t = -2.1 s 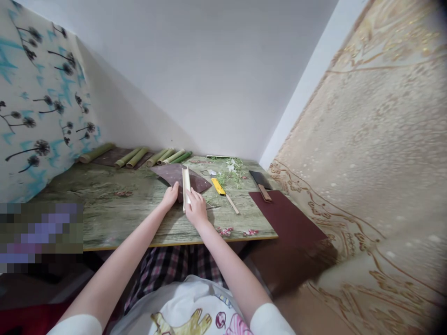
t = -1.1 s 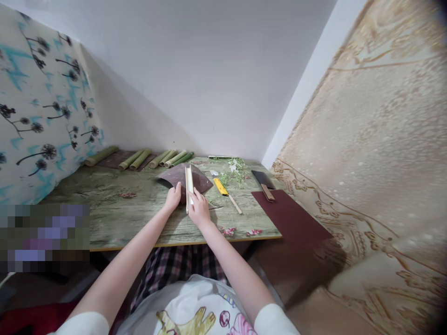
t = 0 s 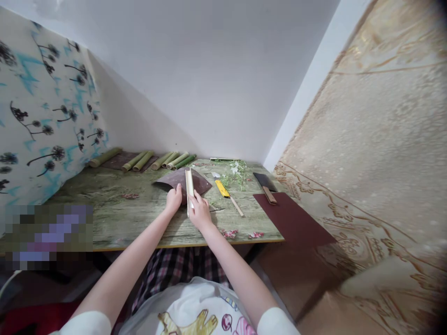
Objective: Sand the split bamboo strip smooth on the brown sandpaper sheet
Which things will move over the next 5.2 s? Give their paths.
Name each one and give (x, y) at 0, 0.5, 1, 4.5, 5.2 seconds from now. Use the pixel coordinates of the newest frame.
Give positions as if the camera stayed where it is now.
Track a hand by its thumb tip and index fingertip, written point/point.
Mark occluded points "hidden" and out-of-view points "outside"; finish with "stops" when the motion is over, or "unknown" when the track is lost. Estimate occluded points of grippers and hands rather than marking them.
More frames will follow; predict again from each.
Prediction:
left hand: (181, 185)/(182, 196) (184, 187)/(184, 198) (185, 187)/(184, 197) (188, 191)/(183, 196) (187, 191)/(183, 196)

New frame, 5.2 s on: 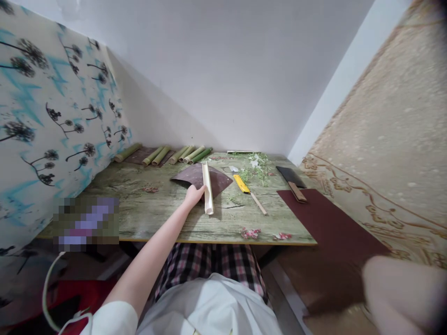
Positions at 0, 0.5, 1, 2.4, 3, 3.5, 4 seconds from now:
pale split bamboo strip: (207, 189) (207, 185) (206, 183) (205, 179) stops
left hand: (205, 186)/(200, 191) (205, 186)/(201, 191) (202, 182)/(201, 191) stops

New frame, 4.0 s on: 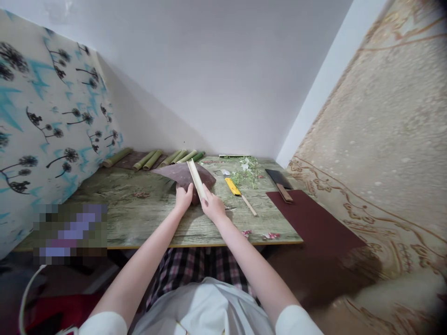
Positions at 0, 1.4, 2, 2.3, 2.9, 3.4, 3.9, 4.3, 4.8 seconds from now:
right hand: (204, 199)/(206, 183) (197, 206)/(199, 186) (198, 203)/(199, 186) (201, 204)/(200, 185) (204, 200)/(202, 184) stops

